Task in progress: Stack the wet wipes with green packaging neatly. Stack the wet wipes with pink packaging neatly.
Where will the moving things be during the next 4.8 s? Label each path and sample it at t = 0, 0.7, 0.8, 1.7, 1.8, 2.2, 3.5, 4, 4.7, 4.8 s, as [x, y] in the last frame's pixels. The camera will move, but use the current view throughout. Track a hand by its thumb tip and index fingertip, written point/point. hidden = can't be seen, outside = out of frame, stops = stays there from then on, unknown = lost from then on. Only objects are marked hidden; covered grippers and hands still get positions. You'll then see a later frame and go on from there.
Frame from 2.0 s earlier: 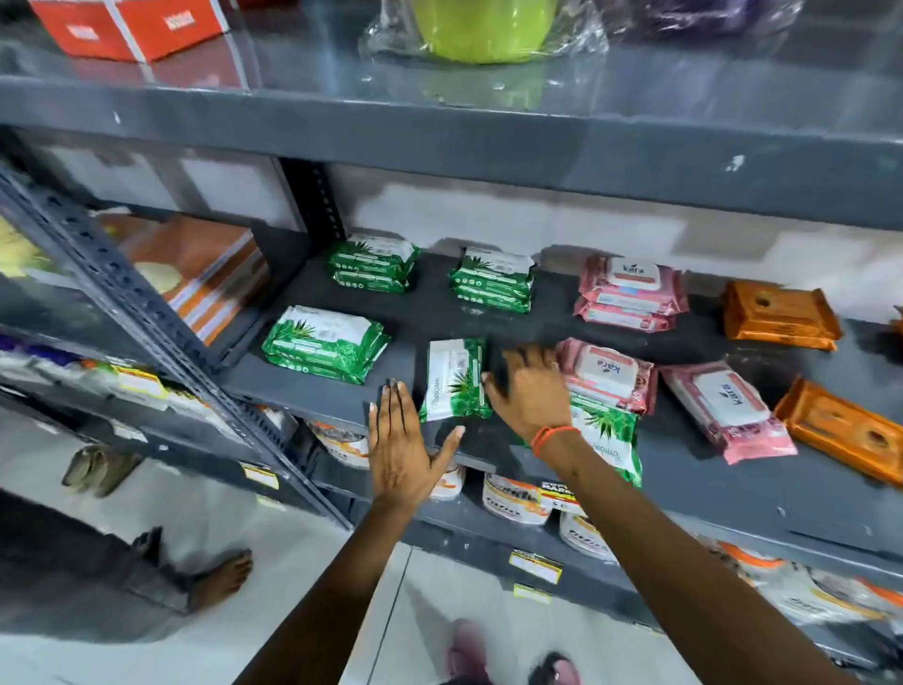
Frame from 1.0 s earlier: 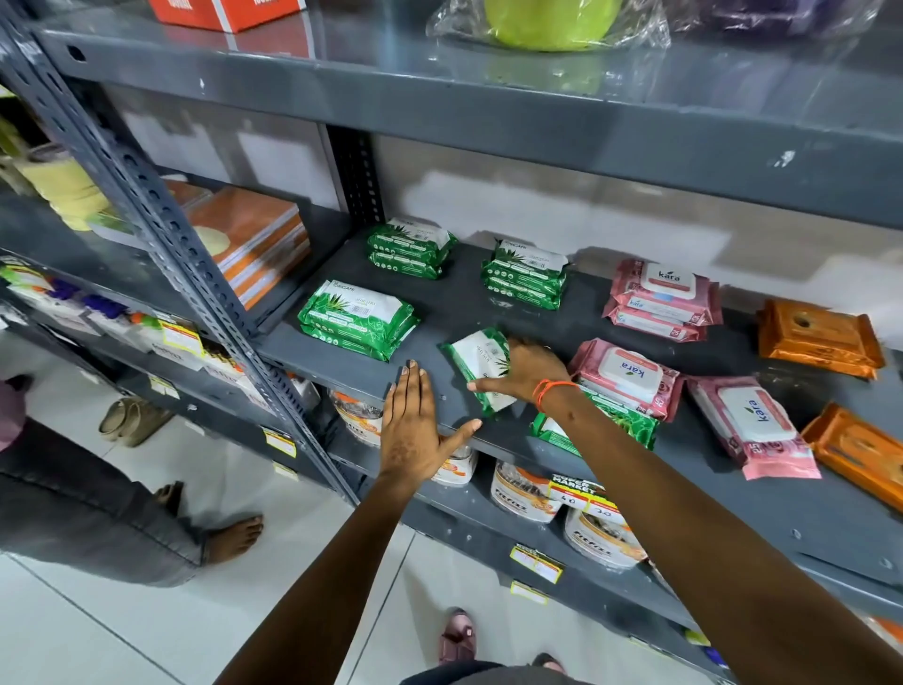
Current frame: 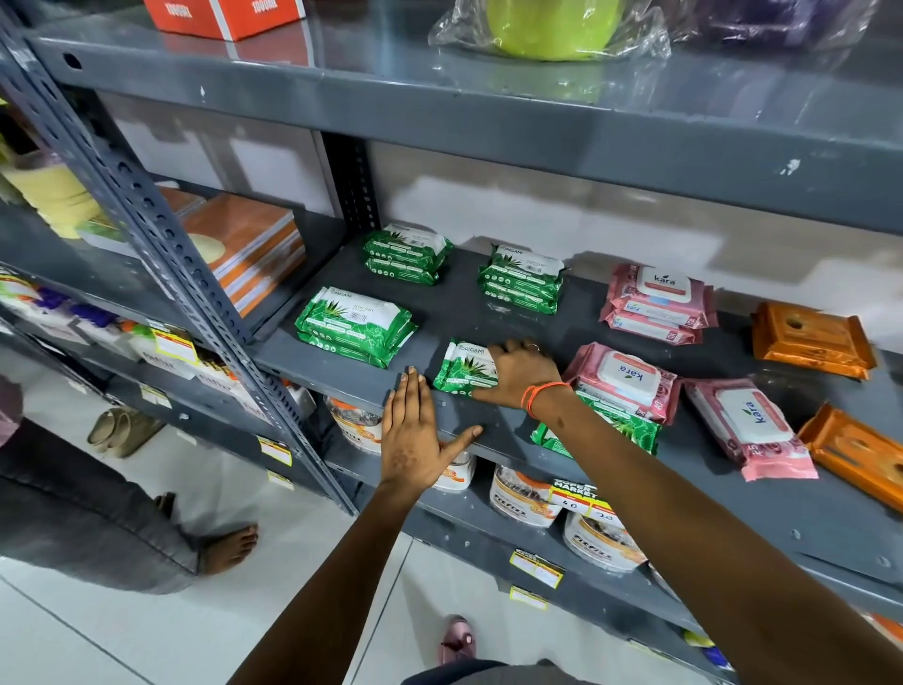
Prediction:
green wet wipes pack: [477, 371] [483, 381] [483, 381] [483, 381] [483, 381] [483, 381] [481, 390] [500, 388] stops
green wet wipes pack: [607, 427] [608, 436] [610, 445] [523, 379] [503, 373] [486, 367] [484, 363] [500, 362] stops
left hand: [476, 426]/[418, 376] [471, 422]/[420, 386] [471, 422]/[419, 387] [471, 421]/[420, 385] [471, 420]/[422, 386] [470, 422]/[421, 385] [467, 347]/[444, 332] [483, 339]/[447, 318] [528, 414]/[527, 373] [526, 411]/[525, 371]
right hand: [471, 395]/[494, 353] [540, 438]/[564, 394] [539, 444]/[563, 397] [482, 376]/[519, 356] [467, 355]/[507, 335] [522, 381]/[476, 332] [510, 359]/[538, 346] [544, 350]/[565, 331] [610, 410]/[628, 352] [611, 411]/[629, 352]

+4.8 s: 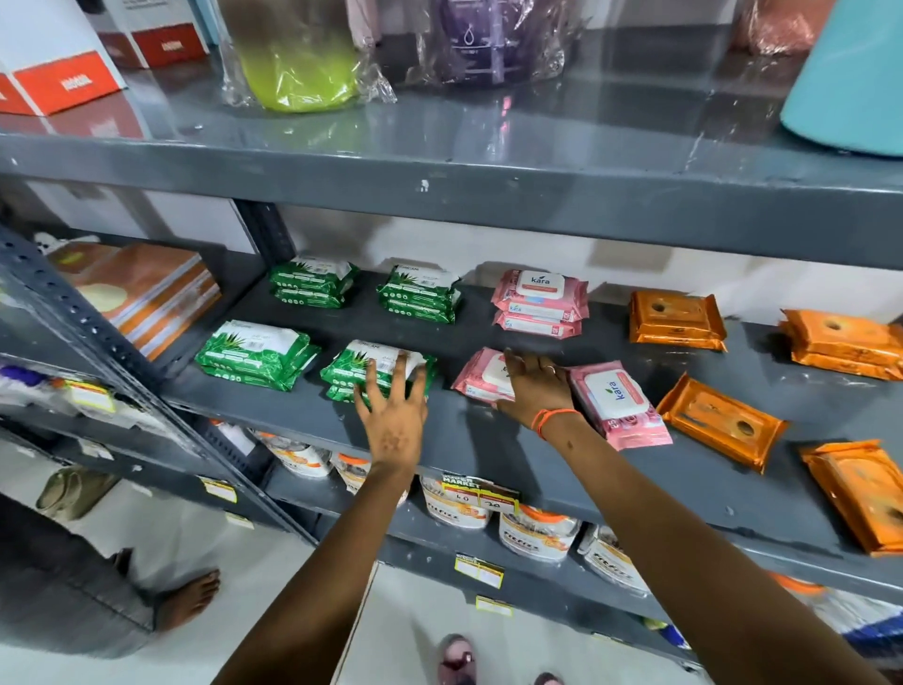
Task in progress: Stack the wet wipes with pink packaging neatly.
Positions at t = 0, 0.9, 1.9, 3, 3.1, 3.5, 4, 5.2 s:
pink wet wipes pack: [501, 379] [525, 414] [526, 425] stops
pink wet wipes pack: [619, 403] [619, 403] [608, 401] [533, 388] [528, 396] [524, 395] [530, 396] [520, 388]
left hand: [421, 415]/[416, 378] [469, 423]/[465, 392] [494, 443]/[467, 398] [494, 440]/[466, 398] [493, 440]/[465, 397] [492, 442]/[468, 397] [500, 423]/[467, 384] [596, 433]/[585, 395]
right hand: [496, 406]/[511, 350] [496, 411]/[525, 390] [580, 402]/[604, 387] [513, 396]/[535, 404] [546, 410]/[541, 418] [528, 431]/[524, 363] [538, 383]/[546, 336] [684, 434]/[717, 394]

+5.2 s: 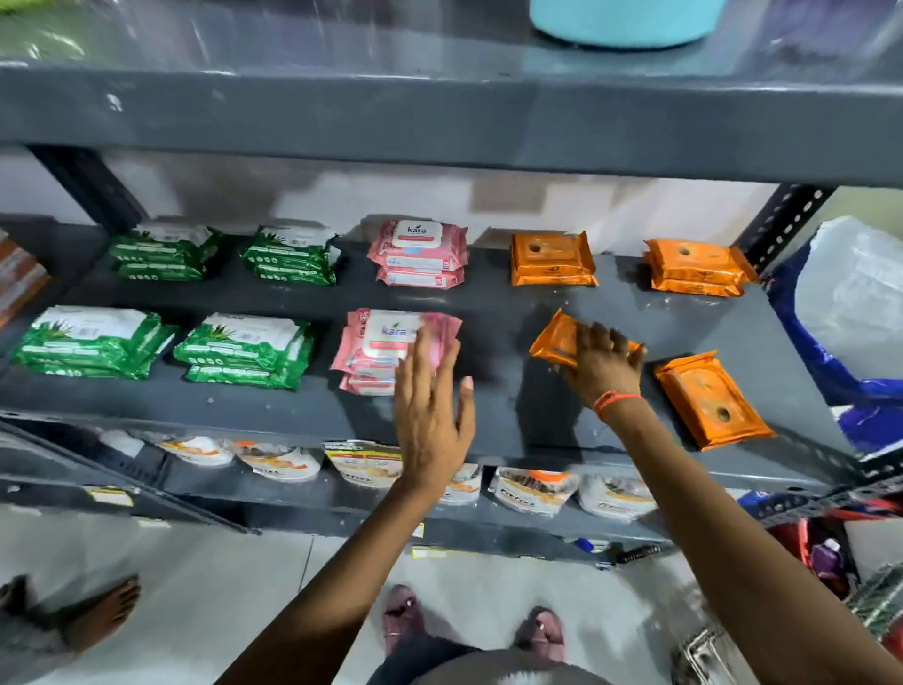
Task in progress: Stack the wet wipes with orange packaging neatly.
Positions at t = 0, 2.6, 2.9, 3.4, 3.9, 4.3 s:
orange wet wipes pack: [586, 346] [587, 387] stops
orange wet wipes pack: [711, 400] [606, 351] [592, 362] [577, 369] stops
left hand: [462, 379]/[450, 342] [543, 430]/[488, 390] [540, 428]/[487, 388] [537, 427]/[486, 388] [534, 365]/[528, 360] [543, 361]/[527, 338]
right hand: [557, 368]/[585, 326] [584, 371]/[600, 309] [577, 340]/[603, 325] [587, 402]/[580, 353] [592, 351]/[605, 320] [621, 363]/[609, 348]

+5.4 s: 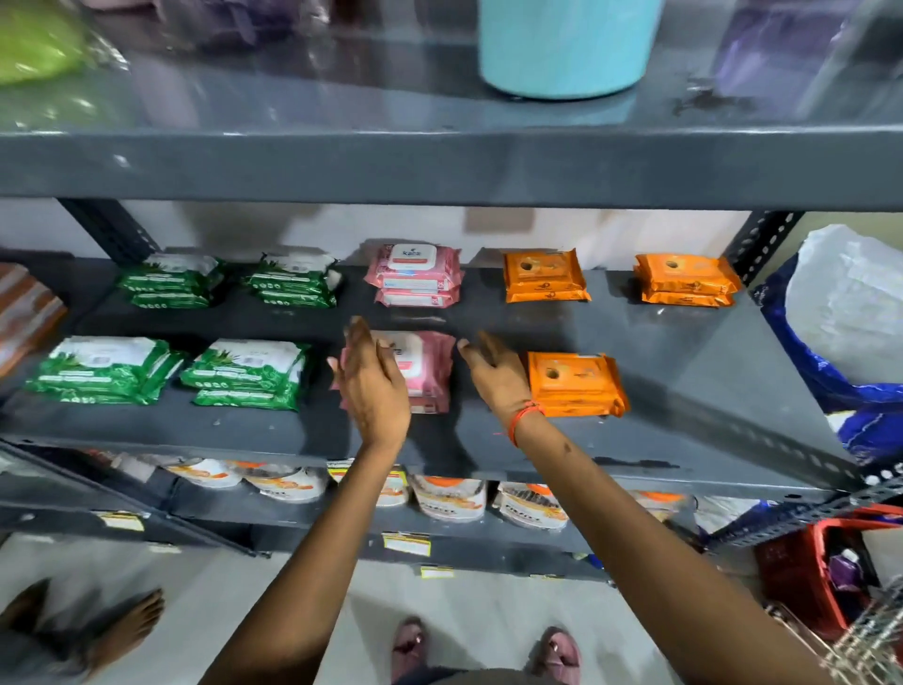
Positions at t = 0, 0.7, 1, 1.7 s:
left hand: [384, 347]/[359, 326] [356, 346]/[340, 352] [268, 332]/[235, 330] [227, 357]/[202, 368]
right hand: [463, 345]/[473, 337] [414, 330]/[442, 328] [311, 331]/[345, 302] [256, 366]/[305, 347]

